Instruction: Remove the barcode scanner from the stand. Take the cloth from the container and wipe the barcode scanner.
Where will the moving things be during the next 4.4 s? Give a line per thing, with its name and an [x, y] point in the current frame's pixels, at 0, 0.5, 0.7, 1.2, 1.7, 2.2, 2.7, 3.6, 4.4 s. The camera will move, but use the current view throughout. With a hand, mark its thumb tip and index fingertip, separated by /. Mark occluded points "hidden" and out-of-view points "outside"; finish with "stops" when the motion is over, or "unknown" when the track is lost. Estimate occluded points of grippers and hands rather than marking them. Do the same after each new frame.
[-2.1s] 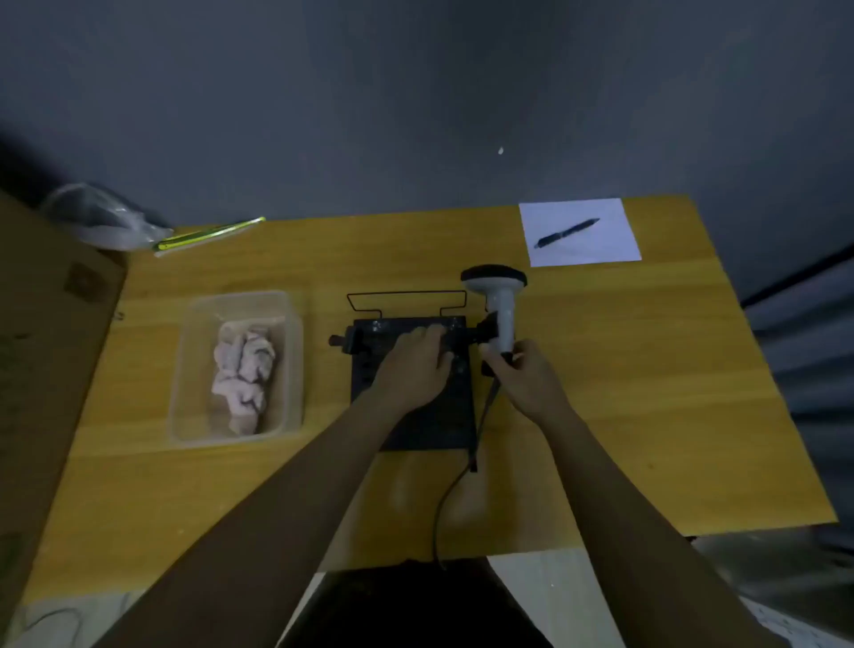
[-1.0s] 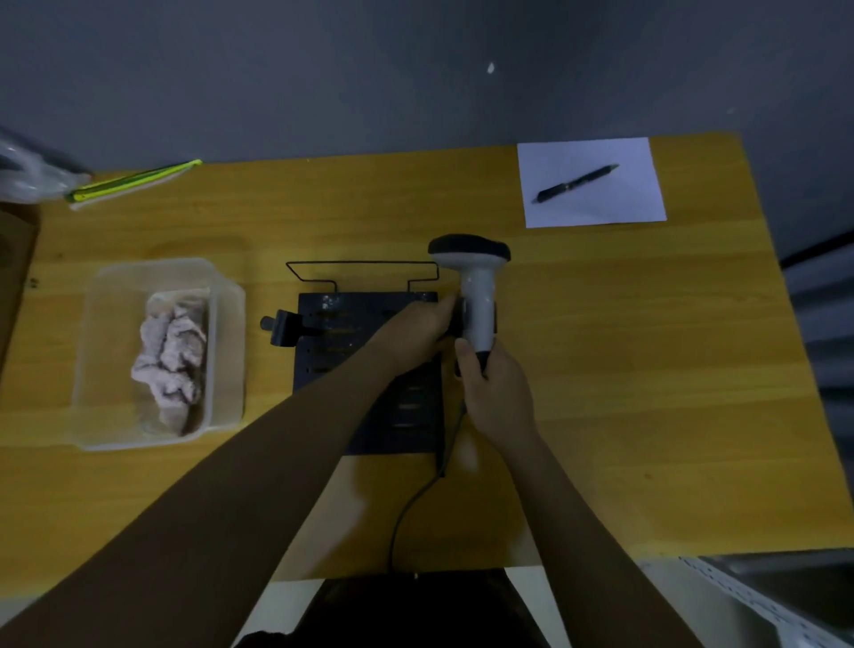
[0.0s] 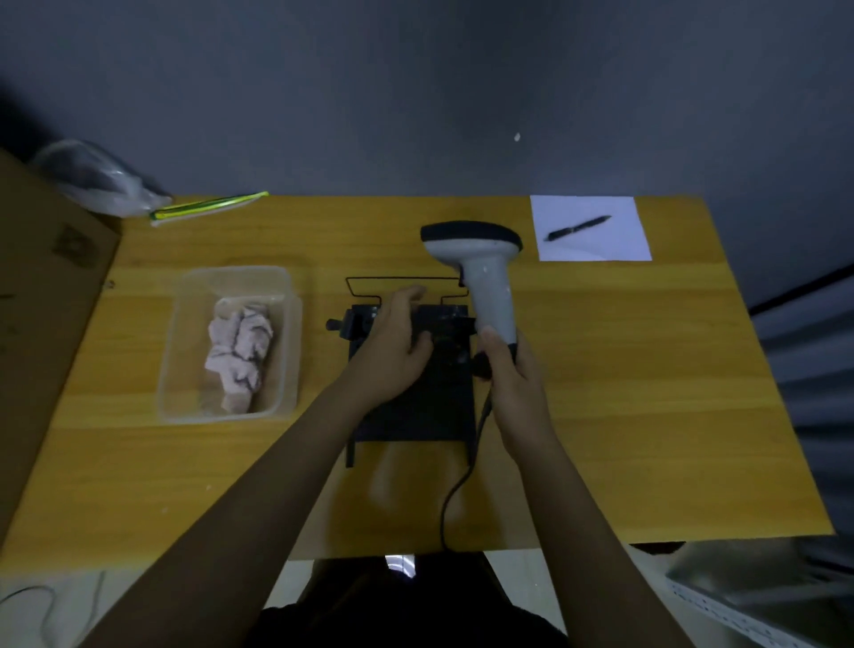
gray and black barcode scanner: [487, 283] [288, 267] [244, 250] [240, 220] [242, 229] [264, 233] [277, 235] [218, 135] [184, 167]
pale pink cloth: [239, 351] [239, 351] [239, 351] [239, 351] [239, 351] [246, 357] [268, 363] [186, 307] [120, 155]
left hand: [430, 330]/[425, 284] [264, 289]/[277, 256] [227, 279]/[245, 243] [210, 300]/[229, 216] [192, 306]/[227, 267] [201, 334]/[209, 322] [246, 323]/[240, 326] [124, 221]/[134, 235] outside
right hand: [487, 328]/[474, 326] [290, 331]/[295, 320] [231, 324]/[257, 299] [242, 273]/[253, 268] [242, 288]/[259, 285] [267, 266]/[278, 271] [280, 264]/[290, 265] [247, 192]/[249, 173] [166, 195]/[212, 192]

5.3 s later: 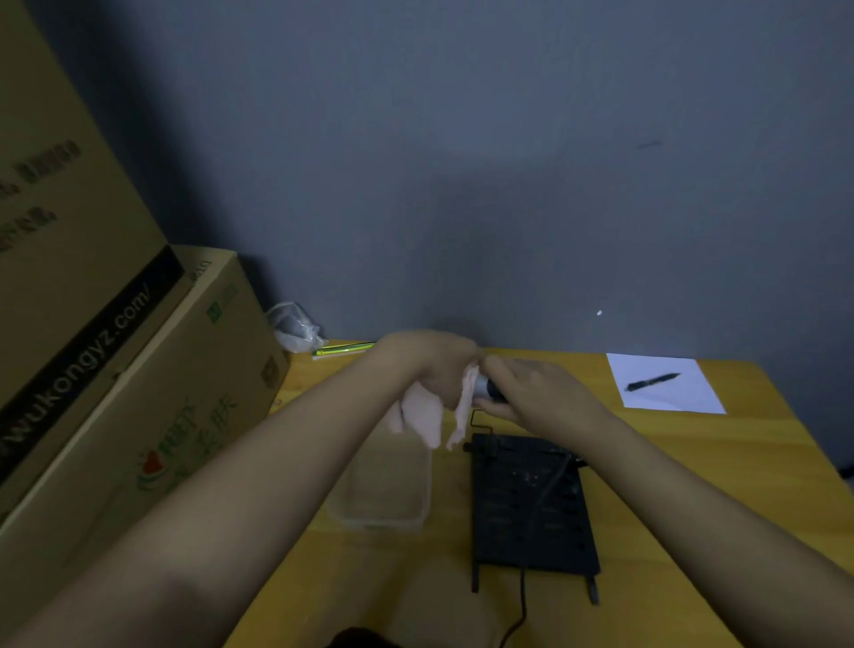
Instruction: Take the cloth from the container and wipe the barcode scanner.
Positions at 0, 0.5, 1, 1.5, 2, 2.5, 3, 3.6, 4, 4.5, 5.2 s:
gray and black barcode scanner: [483, 386] [489, 367] [463, 344] [438, 351] [439, 331] [427, 331] [420, 296] [406, 295] [413, 294] [412, 293] [448, 300]
pale pink cloth: [427, 408] [410, 343] [430, 420] [437, 434] [441, 436] [464, 390] [458, 368] [477, 419] [459, 398] [478, 410] [481, 340]
left hand: [464, 396]/[461, 391] [459, 362]/[470, 347] [422, 401]/[450, 376] [464, 342]/[477, 382] [454, 344]/[468, 354] [434, 336]/[446, 335] [419, 305]/[442, 316] [407, 301]/[427, 303] [409, 300]/[434, 300] [407, 300]/[433, 305] [460, 319]/[471, 314]
right hand: [478, 398]/[497, 385] [471, 371]/[480, 377] [490, 367]/[502, 379] [447, 395]/[466, 388] [451, 360]/[442, 361] [454, 342]/[437, 318] [447, 338]/[431, 325] [487, 363]/[464, 355] [470, 329]/[466, 329] [464, 325]/[461, 337] [491, 279]/[484, 282]

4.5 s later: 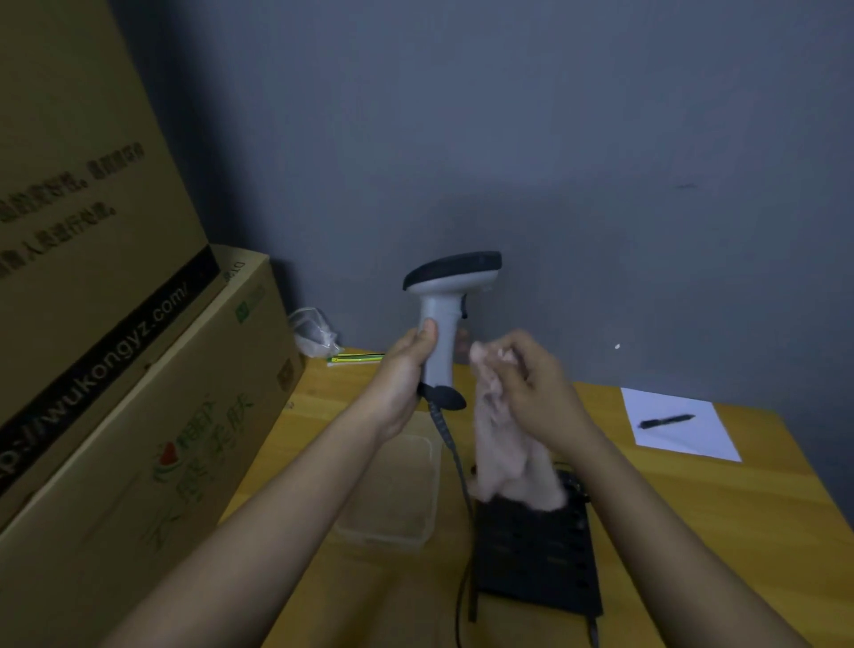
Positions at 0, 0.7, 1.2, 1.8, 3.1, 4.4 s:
gray and black barcode scanner: [442, 314] [477, 325] [489, 319] [502, 308] [447, 298] [454, 346]
pale pink cloth: [504, 438] [510, 369] [522, 327] [516, 364] [492, 409] [470, 333]
left hand: [436, 320]/[461, 328] [488, 345]/[499, 340] [519, 355]/[505, 327] [518, 362]/[515, 315] [476, 321]/[469, 309] [471, 361]/[467, 337]
right hand: [492, 350]/[488, 362] [523, 309]/[515, 311] [510, 314]/[504, 301] [521, 338]/[500, 322] [494, 352]/[471, 344] [473, 316]/[465, 297]

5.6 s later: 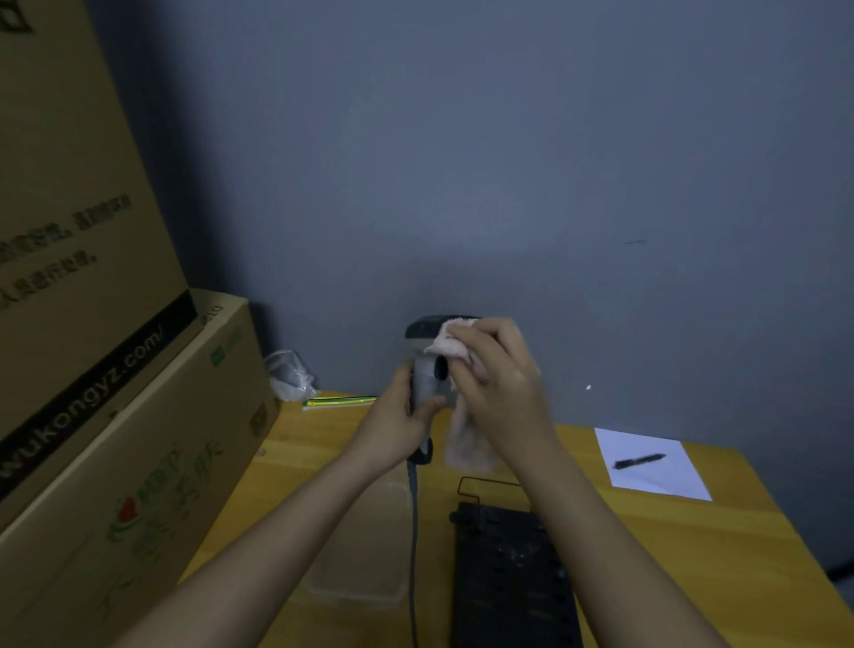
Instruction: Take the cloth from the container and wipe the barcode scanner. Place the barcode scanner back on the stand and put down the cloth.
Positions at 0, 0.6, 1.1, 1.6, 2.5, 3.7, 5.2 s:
gray and black barcode scanner: [427, 374] [412, 351] [415, 349] [419, 354] [401, 360] [518, 449] [613, 518]
pale pink cloth: [463, 381] [480, 408] [581, 375] [495, 361] [499, 435] [532, 577] hidden
left hand: [446, 389]/[437, 362] [426, 365]/[410, 338] [431, 362]/[416, 335] [437, 372]/[422, 346] [413, 375]/[396, 355] [513, 469]/[528, 472] [577, 556]/[573, 538]
right hand: [457, 344]/[452, 325] [457, 325]/[444, 322] [497, 334]/[488, 312] [478, 329]/[470, 325] [470, 339]/[477, 360] [507, 498]/[501, 506] [612, 553]/[617, 575]

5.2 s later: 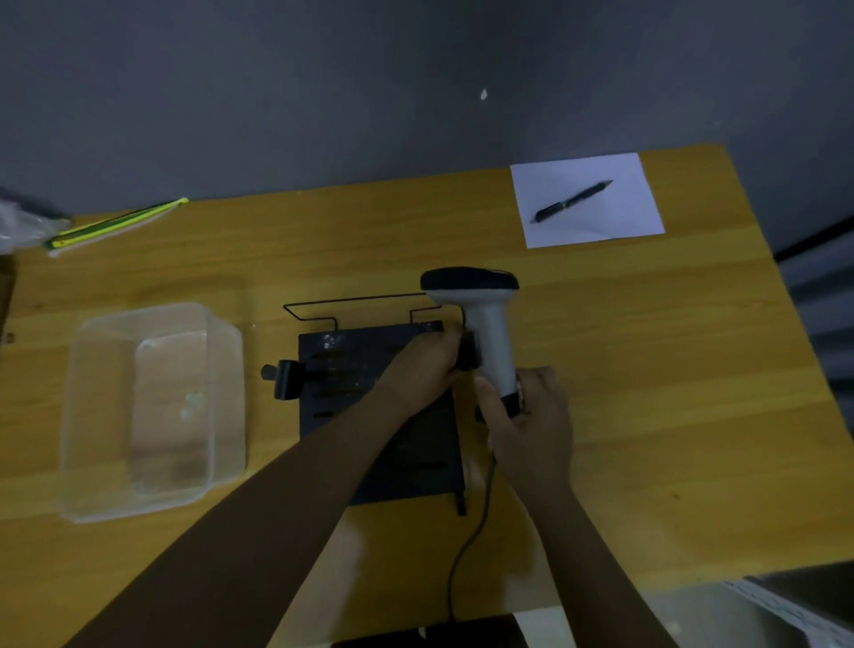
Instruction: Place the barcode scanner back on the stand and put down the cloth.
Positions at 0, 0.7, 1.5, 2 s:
pale pink cloth: hidden [534, 384] [10, 475] [113, 422]
left hand: [459, 367]/[456, 343] [457, 369]/[446, 337] outside/[16, 352] [18, 395]/[26, 347]
right hand: [482, 379]/[494, 398] [499, 382]/[528, 393] outside [121, 447]/[120, 388]

